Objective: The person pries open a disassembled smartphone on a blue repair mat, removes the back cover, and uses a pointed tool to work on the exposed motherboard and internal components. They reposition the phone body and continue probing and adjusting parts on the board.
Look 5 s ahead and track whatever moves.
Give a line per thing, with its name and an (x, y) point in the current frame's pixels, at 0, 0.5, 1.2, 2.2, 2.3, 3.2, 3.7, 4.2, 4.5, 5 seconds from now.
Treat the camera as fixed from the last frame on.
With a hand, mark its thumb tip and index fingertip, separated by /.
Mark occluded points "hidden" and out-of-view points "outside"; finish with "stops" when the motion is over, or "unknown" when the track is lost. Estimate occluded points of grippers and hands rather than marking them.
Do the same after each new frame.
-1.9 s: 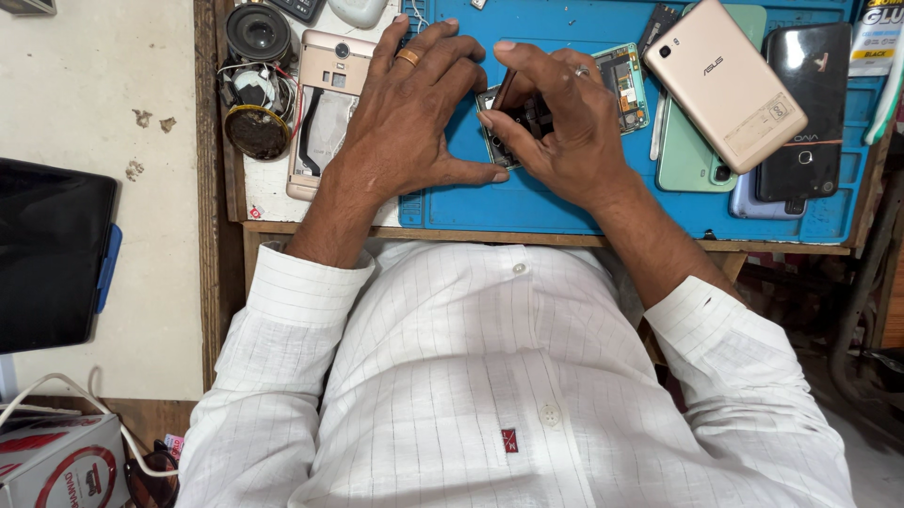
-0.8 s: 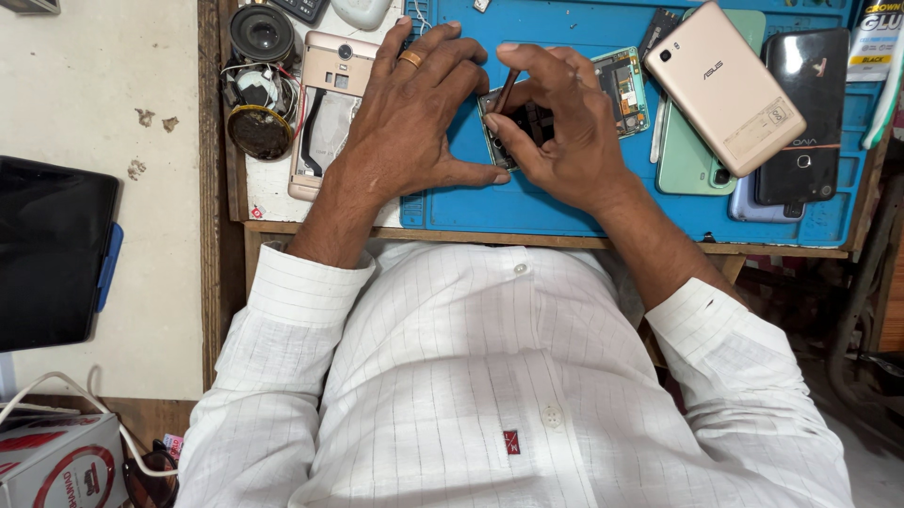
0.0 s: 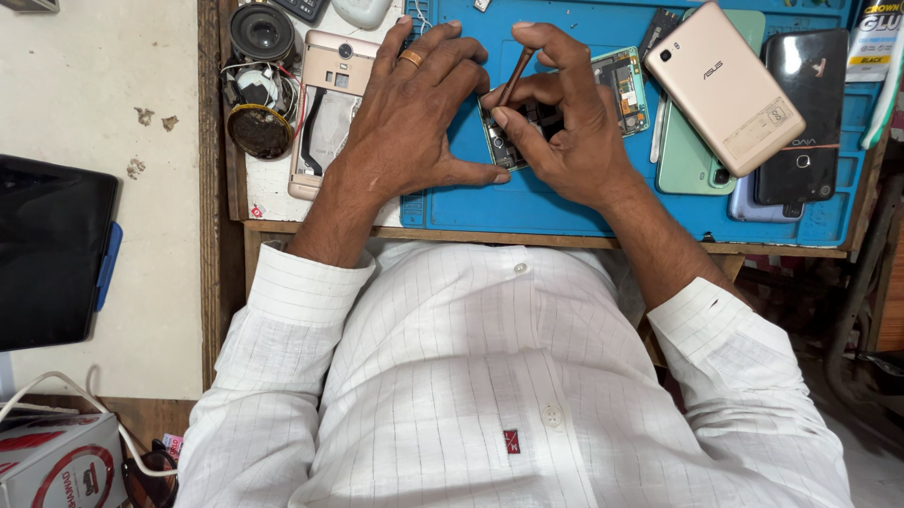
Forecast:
copper-coloured precision screwdriver: (511, 83) (508, 86) (500, 98) (510, 81) (510, 81) (501, 93) (504, 88) (560, 63) (638, 60) (656, 61)
left hand: (502, 184)/(482, 95) (504, 184)/(483, 91) (504, 182)/(481, 89) (504, 182)/(481, 89) (504, 183)/(481, 88) (504, 183)/(481, 90) (503, 181)/(480, 90) (502, 190)/(481, 94) (508, 199)/(492, 89) (525, 196)/(509, 91)
right hand: (497, 117)/(530, 44) (494, 116)/(523, 48) (485, 124)/(508, 64) (494, 113)/(529, 40) (496, 116)/(526, 45) (492, 125)/(509, 59) (493, 121)/(519, 53) (533, 92)/(597, 21) (626, 72)/(740, 0) (648, 63)/(726, 3)

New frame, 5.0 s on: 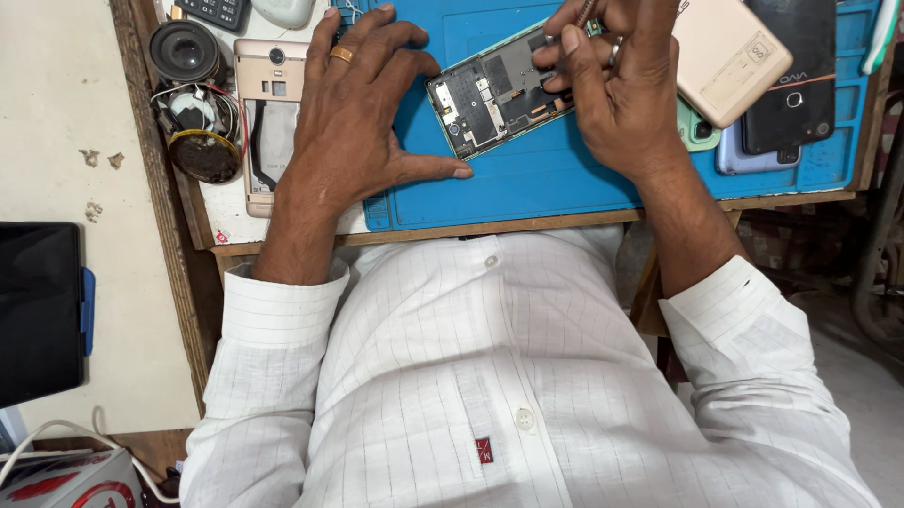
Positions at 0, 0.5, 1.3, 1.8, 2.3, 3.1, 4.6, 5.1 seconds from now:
copper-coloured precision screwdriver: (578, 28) (578, 38) outside outside outside outside outside outside
opened green-edged smartphone body: (511, 87) (518, 72) (518, 72) (508, 72) (493, 97) (491, 60) stops
black motherboard cover plate: (468, 110) (468, 110) (468, 110) (468, 110) (468, 110) (435, 62) outside outside
left hand: (472, 193)/(437, 81) (494, 251)/(480, 124) (514, 393)/(587, 335) (463, 158)/(448, 39) (424, 160)/(424, 43) outside (421, 40)/(420, 7) (421, 215)/(443, 182)
right hand: (574, 30)/outside (588, 31)/(569, 13) outside (521, 23)/outside (515, 9)/outside outside outside outside

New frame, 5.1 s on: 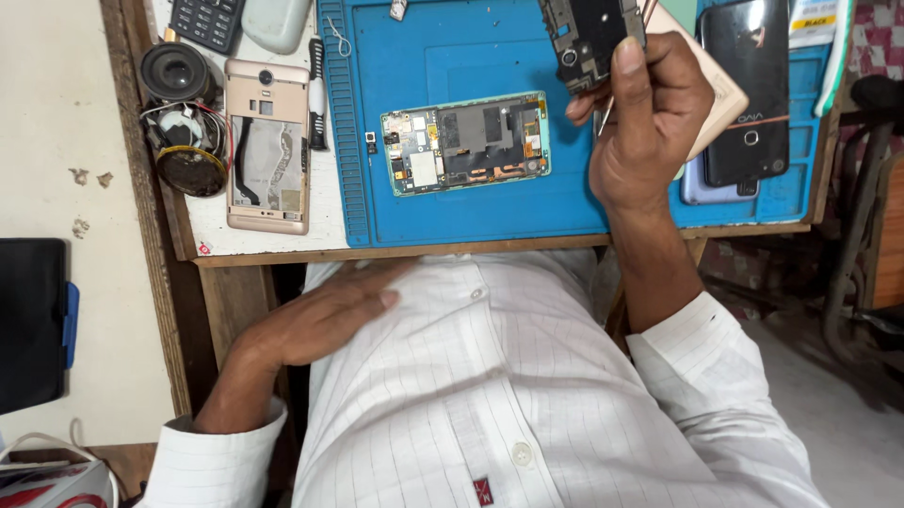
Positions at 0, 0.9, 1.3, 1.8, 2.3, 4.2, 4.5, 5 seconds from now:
copper-coloured precision screwdriver: (627, 59) (634, 54) (643, 61) (628, 108) (638, 48) (519, 81) (519, 78) (504, 60)
black motherboard cover plate: (593, 35) (591, 37) (592, 40) (613, 41) (596, 35) (491, 55) (485, 67) (476, 63)
pink and black brush: hidden hidden hidden (369, 264) (396, 58) (385, 78) stops
left hand: (406, 291)/(428, 252) (488, 157)/(490, 128) (430, 217)/(433, 193) (338, 301)/(361, 272) (347, 72)/(367, 47) unknown
right hand: (634, 56)/(602, 77) (634, 57)/(608, 77) (645, 62)/(617, 81) (652, 63)/(625, 82) (635, 59)/(609, 75) (515, 46)/(505, 70) (508, 62)/(500, 78) (515, 51)/(496, 81)

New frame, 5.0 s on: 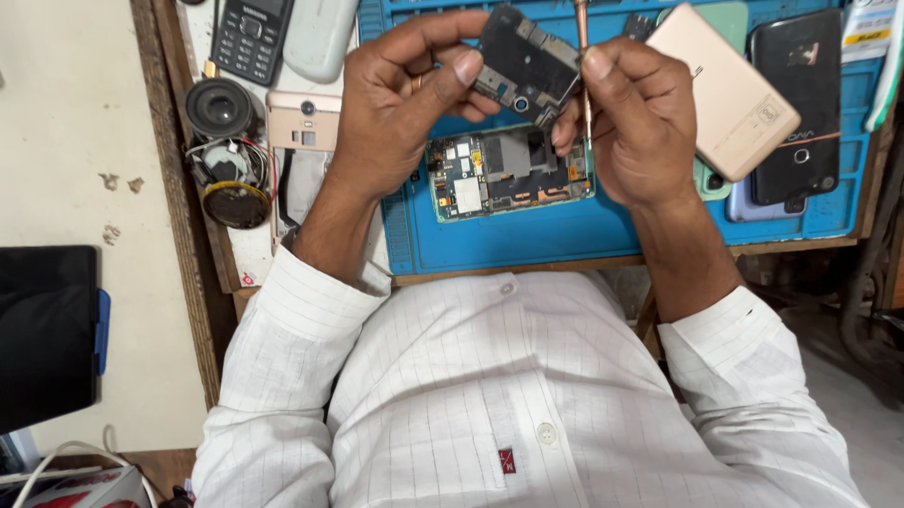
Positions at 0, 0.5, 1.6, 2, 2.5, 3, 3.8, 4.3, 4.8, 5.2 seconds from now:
copper-coloured precision screwdriver: (585, 71) (581, 116) (573, 100) (615, 82) (637, 78) (649, 76) (666, 73) (668, 79) (688, 66) (652, 84)
black motherboard cover plate: (527, 65) (507, 78) (508, 70) (555, 56) (583, 48) (597, 43) (609, 43) (616, 46) (637, 25) (594, 58)
pink and black brush: (444, 85) (444, 85) (444, 85) (444, 85) (442, 56) (478, 81) (510, 118) (502, 107) (477, 50) (466, 38)
left hand: (473, 65)/(488, 29) (478, 88)/(483, 16) (470, 82)/outside (429, 75)/(419, 28) (430, 80)/(421, 60) (465, 65)/(440, 43) (496, 120)/(488, 99) (507, 123)/(499, 108) (481, 82)/(477, 66) (447, 56)/(453, 28)
right hand: (600, 63)/(572, 93) (530, 127)/(541, 115) (517, 132)/(554, 38) (558, 116)/(601, 34) (583, 105)/(632, 26) (592, 100)/(644, 20) (599, 101)/(659, 4) (604, 105)/(665, 11) (619, 92)/(689, 12) (588, 115)/(639, 35)

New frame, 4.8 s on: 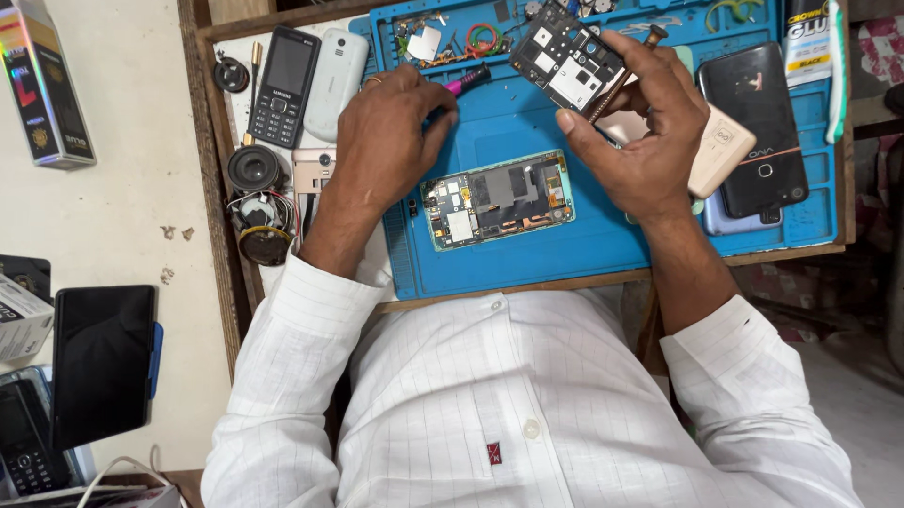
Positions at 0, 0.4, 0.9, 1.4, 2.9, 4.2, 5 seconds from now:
copper-coloured precision screwdriver: (616, 87) (589, 105) (544, 132) (544, 135) (547, 143) (550, 150) (554, 152)
black motherboard cover plate: (568, 59) (537, 88) (493, 134) (490, 143) (490, 150) (493, 156) (497, 160)
pink and black brush: (445, 92) (432, 83) stops
left hand: (450, 117)/(447, 104) (417, 98)/(420, 77) (482, 176)/(459, 88) (481, 189)/(451, 108) (476, 198)/(451, 118) (477, 205)/(457, 124) (478, 204)/(457, 127)
right hand: (563, 114)/(607, 44) (541, 136)/(570, 67) (510, 180)/(522, 101) (513, 187)/(522, 107) (518, 203)/(525, 116) (520, 205)/(528, 127) (520, 208)/(528, 127)

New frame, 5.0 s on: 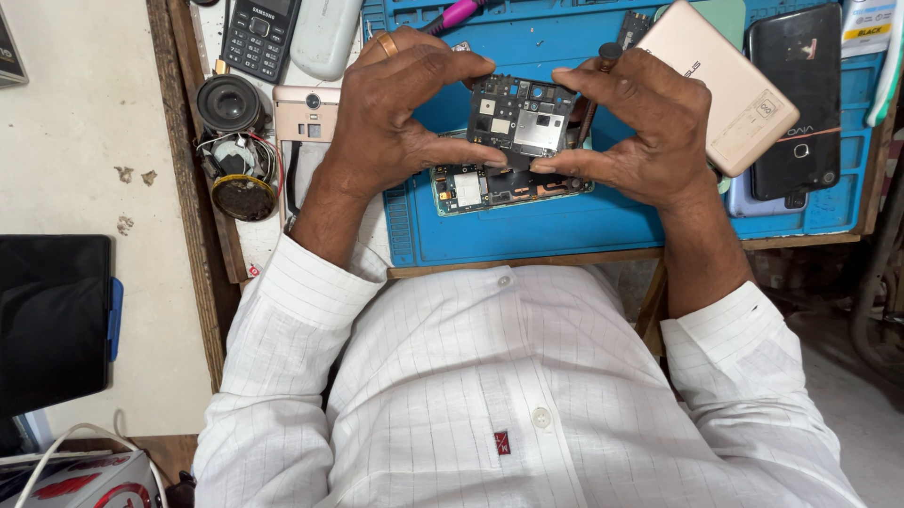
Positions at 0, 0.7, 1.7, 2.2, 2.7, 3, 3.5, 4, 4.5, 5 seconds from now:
copper-coloured precision screwdriver: (589, 113) (588, 115) (607, 63) (601, 88) (595, 110) (611, 106) (615, 157) (619, 115) (657, 92) (656, 92)
opened green-edged smartphone body: (511, 167) (511, 167) (511, 167) (511, 167) (510, 154) (520, 146) (525, 154) stops
black motherboard cover plate: (523, 117) (521, 119) (553, 52) stops
left hand: (498, 167)/(485, 73) (497, 170)/(482, 74) (429, 46)/(405, 29) unknown
right hand: (541, 174)/(563, 80) (541, 172)/(561, 81) (565, 97)/(602, 12) (560, 156)/(566, 109) (549, 216)/(573, 104) (545, 215)/(600, 124) (547, 201)/(605, 134) (645, 90)/(640, 58) (670, 90)/(763, 27) (671, 80)/(701, 26)

